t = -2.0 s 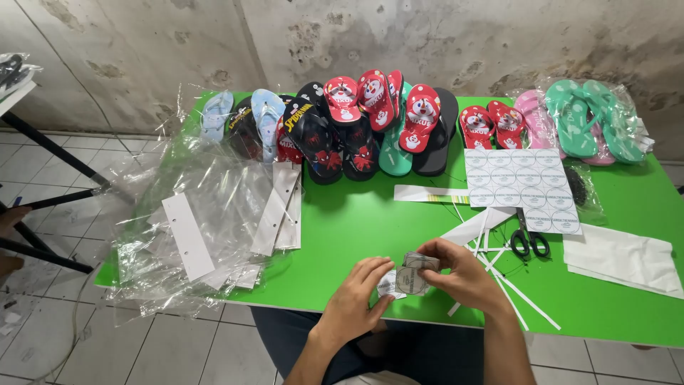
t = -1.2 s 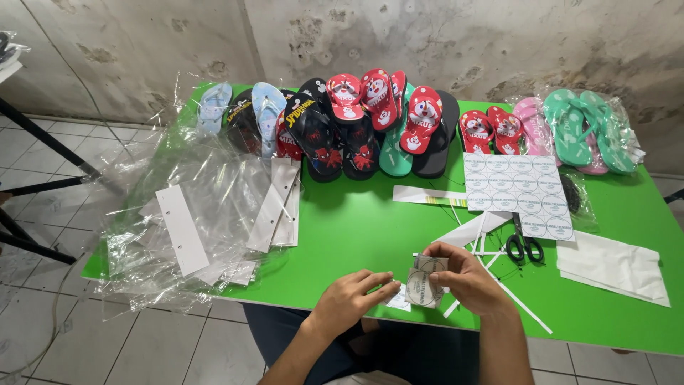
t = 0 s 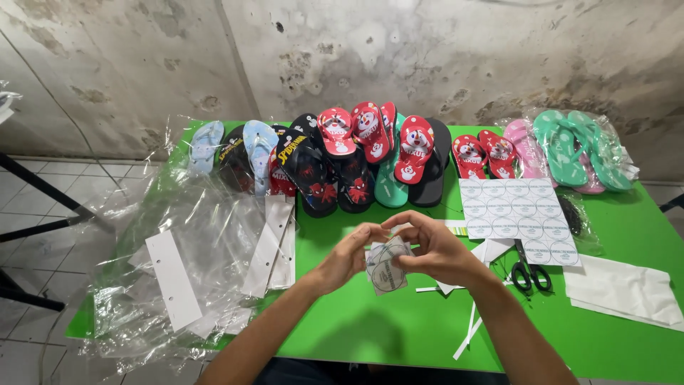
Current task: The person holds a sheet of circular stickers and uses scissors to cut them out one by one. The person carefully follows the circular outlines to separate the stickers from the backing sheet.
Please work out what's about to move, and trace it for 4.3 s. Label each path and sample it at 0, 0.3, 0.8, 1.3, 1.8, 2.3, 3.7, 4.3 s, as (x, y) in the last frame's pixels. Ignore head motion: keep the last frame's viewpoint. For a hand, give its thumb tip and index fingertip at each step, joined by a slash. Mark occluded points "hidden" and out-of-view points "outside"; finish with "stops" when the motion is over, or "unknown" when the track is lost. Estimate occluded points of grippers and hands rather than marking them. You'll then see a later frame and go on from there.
stack of cut stickers: (386, 265) (383, 260) (374, 258) (375, 250) (373, 248) (374, 246) (377, 249) (377, 253)
left hand: (366, 228)/(384, 232) (386, 228)/(416, 252) (381, 239)/(406, 247) (372, 253)/(394, 253) (375, 241)/(392, 237) (370, 244)/(395, 246) (371, 245)/(395, 249) (372, 238)/(395, 246)
right hand: (389, 266)/(381, 228) (389, 257)/(389, 217) (387, 242)/(387, 223) (379, 267)/(378, 227) (381, 242)/(385, 241) (388, 259)/(379, 245) (379, 263)/(386, 250) (375, 266)/(382, 251)

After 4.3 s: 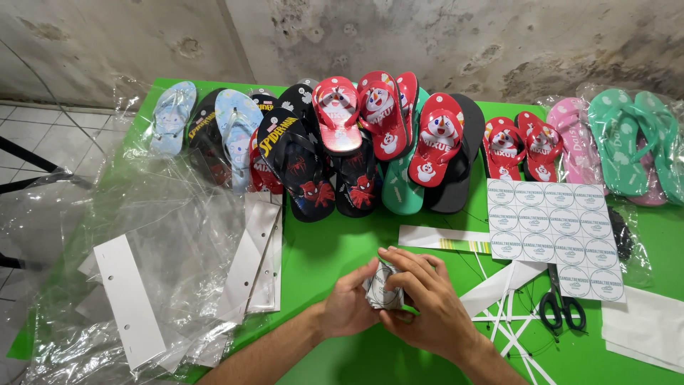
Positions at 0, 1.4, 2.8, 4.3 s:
left hand: (377, 260)/(406, 272) (390, 269)/(419, 280) (377, 261)/(407, 288) (384, 263)/(411, 296)

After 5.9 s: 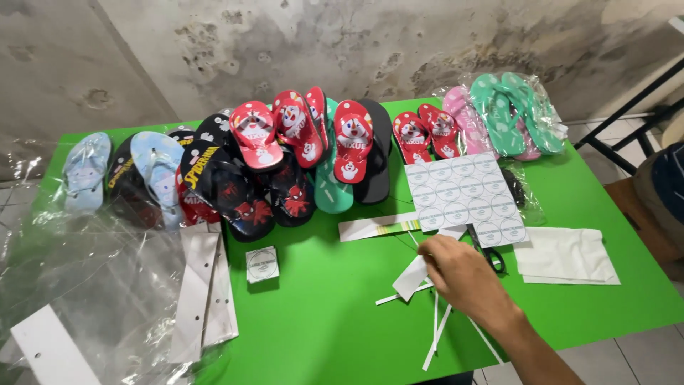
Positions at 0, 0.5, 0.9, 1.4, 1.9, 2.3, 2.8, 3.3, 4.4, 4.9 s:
black-handled scissors: (483, 251) (485, 251) (481, 254) (497, 297) (513, 292) (521, 278) (461, 206) (434, 208) (410, 241) (401, 238)
sheet of circular stickers: (465, 197) (465, 197) (465, 197) (465, 197) (470, 200) (472, 169) (360, 194) (356, 228) (329, 224) (310, 215)
wide white paper strip: (421, 268) (433, 249) stops
right hand: (427, 264)/(420, 256) (481, 264)/(496, 255) (485, 269)/(489, 252) (499, 313)/(487, 293) (509, 307)/(503, 282) (511, 293)/(513, 275) (467, 218)/(440, 206) (427, 213)/(415, 196) (391, 244)/(406, 234) (384, 248)/(388, 238)

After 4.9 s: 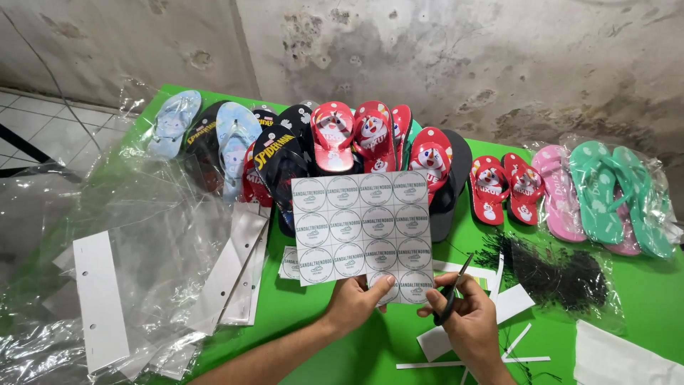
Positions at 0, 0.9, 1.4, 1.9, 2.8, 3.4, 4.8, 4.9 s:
black-handled scissors: (452, 290) (412, 327) (412, 333) (412, 332) (415, 332) stops
sheet of circular stickers: (362, 231) (333, 224) (340, 226) (344, 227) (343, 227) (344, 229) (346, 238) (345, 241)
left hand: (393, 280)/(395, 288) (386, 270)/(377, 298) (393, 284)/(389, 301) (394, 288)/(362, 298) (394, 284)/(375, 308) (394, 286)/(387, 306) (391, 285)/(392, 268) (392, 288)/(397, 267)
right hand: (430, 294)/(437, 284) (397, 341)/(398, 337) (392, 346)/(406, 345) (392, 345)/(406, 346) stops

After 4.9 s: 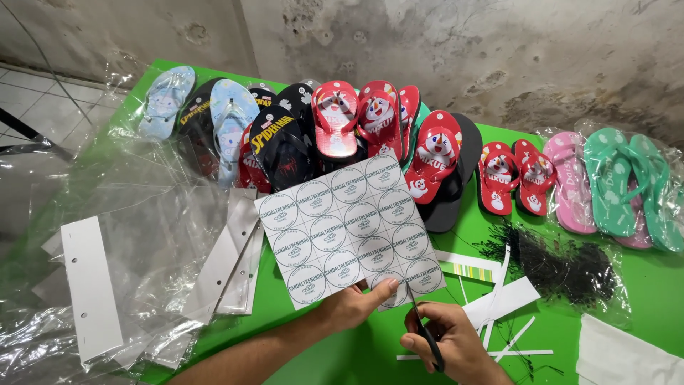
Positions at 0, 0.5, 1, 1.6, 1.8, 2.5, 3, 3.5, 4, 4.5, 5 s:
black-handled scissors: (421, 326) (421, 328) (421, 329) (421, 329) (421, 329) (421, 328) (421, 329) (422, 328) (422, 328) (419, 334) (475, 291)
sheet of circular stickers: (347, 232) (349, 234) (350, 236) (351, 238) (352, 241) (353, 241) (354, 242) (355, 244) (355, 242) (343, 234) (388, 249)
left hand: (396, 282)/(401, 260) (395, 279)/(400, 263) (396, 281)/(404, 266) (398, 285)/(408, 269) (398, 287)/(406, 270) (398, 288)/(408, 272) (400, 293)/(412, 275) (400, 292)/(416, 282) (399, 293)/(413, 272) (387, 276)/(395, 281) (385, 305)/(374, 311)
right hand: (397, 337)/(411, 338) (398, 338)/(412, 339) (398, 340)/(412, 340) (399, 339)/(414, 339) (399, 341)/(413, 341) (398, 339)/(413, 341) (398, 340)/(409, 338) (399, 340)/(408, 338) (398, 339)/(412, 341) (394, 345)/(410, 345) (456, 289)/(456, 293)

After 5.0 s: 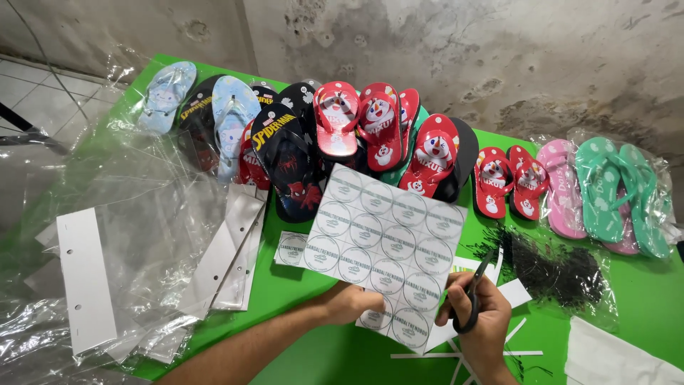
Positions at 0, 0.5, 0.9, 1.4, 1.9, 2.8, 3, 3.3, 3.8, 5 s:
black-handled scissors: (471, 291) (475, 301) (461, 304) (444, 304) (440, 308) (417, 305) (412, 319) stops
sheet of circular stickers: (386, 249) (435, 244) (447, 232) (428, 230) (418, 231) (389, 193) (392, 196) (396, 202) (404, 205) (407, 209)
left hand: (381, 305)/(370, 310) (392, 319)/(413, 311) (383, 293)/(415, 281) (383, 253)/(389, 250) (380, 257)/(378, 259) (360, 231)/(358, 252) (364, 235)/(355, 263) (369, 239)/(356, 274) (372, 243)/(375, 264) (374, 246)/(357, 273)
right hand: (452, 289)/(452, 293) (462, 278)/(476, 255) (458, 280)/(469, 259) (426, 285)/(418, 297) (420, 298)/(424, 300) (395, 316)/(393, 302) (392, 331)/(397, 323) (394, 330)/(399, 331) (393, 332)/(402, 334) (390, 335)/(403, 338)

